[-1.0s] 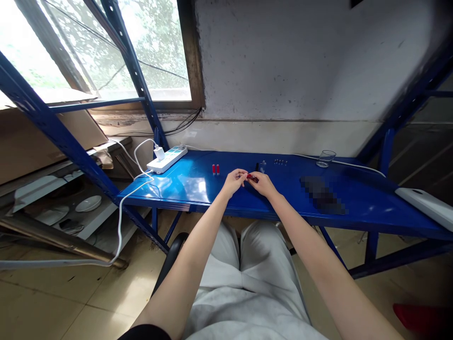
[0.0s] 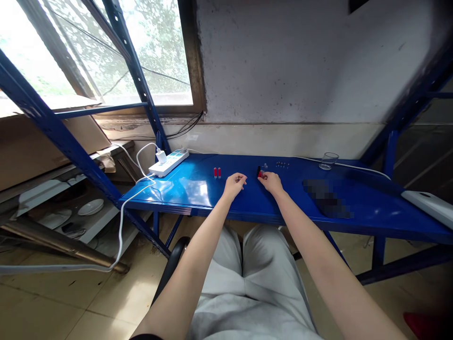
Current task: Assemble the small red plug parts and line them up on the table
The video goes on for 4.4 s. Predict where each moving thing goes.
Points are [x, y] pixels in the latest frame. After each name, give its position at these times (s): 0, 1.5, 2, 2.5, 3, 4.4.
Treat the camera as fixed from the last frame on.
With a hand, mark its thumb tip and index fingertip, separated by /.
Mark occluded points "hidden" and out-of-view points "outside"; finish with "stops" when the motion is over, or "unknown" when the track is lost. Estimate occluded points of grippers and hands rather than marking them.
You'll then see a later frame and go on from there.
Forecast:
small red plug sleeve: [219, 172] [219, 172] [219, 172] [219, 172] [219, 172] [229, 164]
left hand: [246, 177]/[247, 179] [246, 178]/[247, 180] [246, 178]/[247, 180] [249, 180]/[250, 183] [229, 162]/[228, 161] [227, 160]/[228, 164]

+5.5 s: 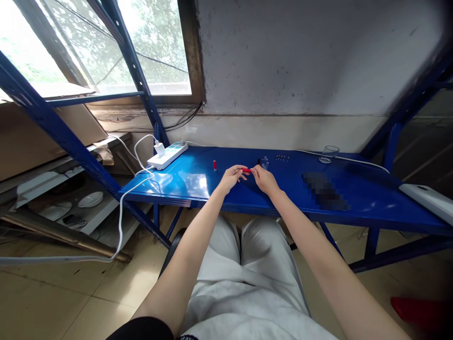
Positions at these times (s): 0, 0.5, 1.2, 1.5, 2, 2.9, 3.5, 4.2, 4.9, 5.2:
small red plug sleeve: [246, 170] [244, 168] [241, 167] [237, 165] [235, 165] [241, 170] [257, 169] stops
left hand: [243, 170]/[246, 168] [240, 167]/[243, 166] [244, 170]/[244, 167] [241, 166]/[240, 166] [239, 165]/[238, 166] [245, 169]/[243, 170] [261, 171]/[258, 172] [261, 174]/[257, 176] [229, 149]/[228, 148] [219, 156]/[214, 158]
right hand: [252, 169]/[252, 175] [252, 169]/[252, 170] [251, 172]/[246, 167] [250, 173]/[247, 169] [264, 166]/[263, 166] [263, 172]/[265, 176] [264, 173]/[266, 175] [271, 170]/[270, 173] stops

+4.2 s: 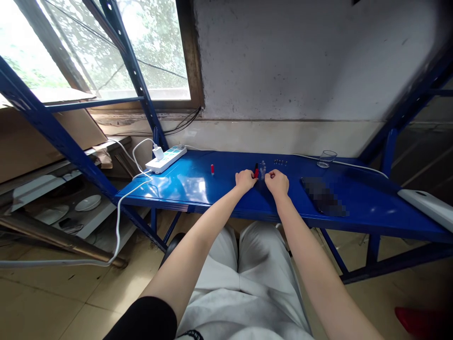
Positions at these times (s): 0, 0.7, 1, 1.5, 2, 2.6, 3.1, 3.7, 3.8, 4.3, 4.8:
small red plug sleeve: [212, 169] [216, 168] [218, 167] [221, 166] [231, 172] [238, 176] [237, 176] [232, 169] [230, 168] [252, 176] [256, 176]
small metal clip: hidden hidden hidden [224, 168] [237, 171] hidden hidden [239, 172] [242, 172] [263, 174] [262, 179]
left hand: [259, 178]/[254, 181] [226, 154]/[225, 153] [216, 161]/[212, 162] [216, 159]/[220, 166] [229, 165]/[229, 171] [237, 170]/[238, 175] [236, 169]/[237, 174] [236, 170]/[235, 171] [234, 168]/[233, 169] [255, 179]/[252, 178] [259, 182]/[255, 183]
right hand: [269, 175]/[267, 178] [270, 173]/[269, 175] [269, 173]/[268, 175] [268, 173]/[266, 175] [248, 178]/[247, 178] [244, 179]/[243, 178] [243, 181]/[240, 176] [246, 178]/[243, 175] [247, 177]/[244, 175] [263, 178]/[263, 177] [263, 181]/[264, 182]

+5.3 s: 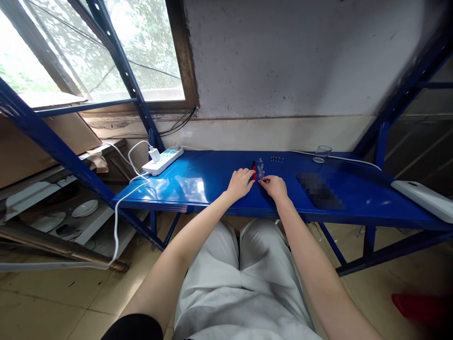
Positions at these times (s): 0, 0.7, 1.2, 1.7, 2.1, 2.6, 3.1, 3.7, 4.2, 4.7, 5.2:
small red plug sleeve: [253, 176] [241, 170] [218, 167] [222, 170] [223, 171] [228, 174] [224, 173] [219, 169] [214, 168] stops
small metal clip: [260, 178] [260, 171] [229, 165] [229, 172] hidden hidden hidden hidden [214, 174] stops
left hand: [253, 180]/[255, 174] [238, 170]/[239, 170] [214, 168]/[214, 168] [217, 170]/[217, 169] [218, 169]/[219, 166] [224, 173]/[227, 171] [227, 174]/[226, 174] [224, 172]/[221, 175] [216, 173]/[213, 175] [216, 173]/[211, 174] [250, 173]/[254, 165]
right hand: [260, 180]/[262, 181] [261, 176]/[262, 178] [232, 171]/[234, 173] [233, 178]/[234, 179] [233, 178]/[233, 180] [232, 178]/[234, 179] [230, 177]/[231, 178] [230, 177]/[229, 176] [231, 175]/[230, 174] [261, 158]/[262, 153] [268, 174]/[267, 173]

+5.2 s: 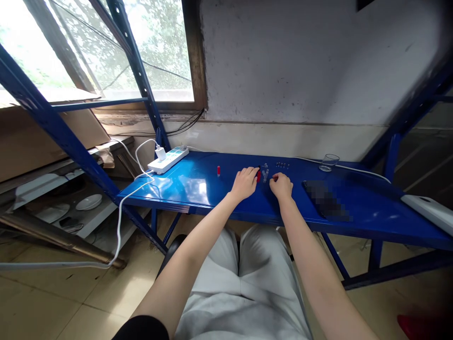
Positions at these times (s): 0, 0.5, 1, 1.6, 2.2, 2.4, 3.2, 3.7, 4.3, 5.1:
small red plug sleeve: [258, 177] [257, 178] [254, 178] [254, 178] [252, 176] [253, 176] [255, 180] [252, 177] [223, 172] [223, 171]
left hand: [256, 178]/[260, 169] [254, 182]/[260, 177] [252, 178]/[253, 178] [250, 177]/[250, 176] [247, 175]/[247, 174] [247, 175]/[249, 172] [253, 179]/[253, 178] [250, 173]/[251, 174] [223, 169]/[224, 168] [223, 168]/[222, 167]
right hand: [273, 180]/[272, 178] [267, 183]/[267, 183] [264, 181]/[267, 183] [264, 181]/[266, 184] [259, 183]/[261, 186] [259, 183]/[260, 186] [256, 182]/[258, 184] stops

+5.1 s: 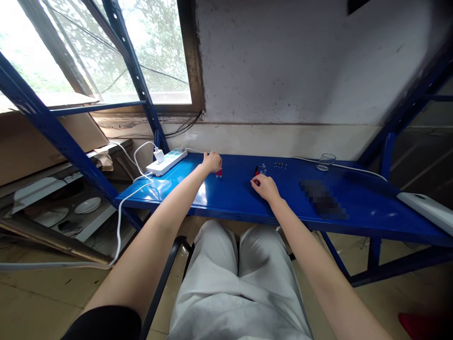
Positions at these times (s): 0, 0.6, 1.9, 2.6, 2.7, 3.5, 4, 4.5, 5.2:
small red plug sleeve: [256, 174] [256, 174] [252, 177] [244, 174] [244, 173] [244, 176] [243, 175] [246, 177] [250, 178]
left hand: [221, 169]/[220, 168] [223, 165]/[221, 165] [249, 177]/[251, 177] [241, 176]/[239, 175] [241, 176]/[239, 175] [240, 177]/[240, 176] [239, 176]/[239, 172] [242, 175]/[242, 173] [246, 178]/[246, 176]
right hand: [252, 180]/[252, 184] [253, 179]/[253, 183] [265, 182]/[260, 181] [265, 182]/[259, 180] [265, 183]/[259, 181] [257, 175]/[255, 175] [257, 175]/[255, 175] [252, 180]/[249, 179] [253, 183]/[252, 181]

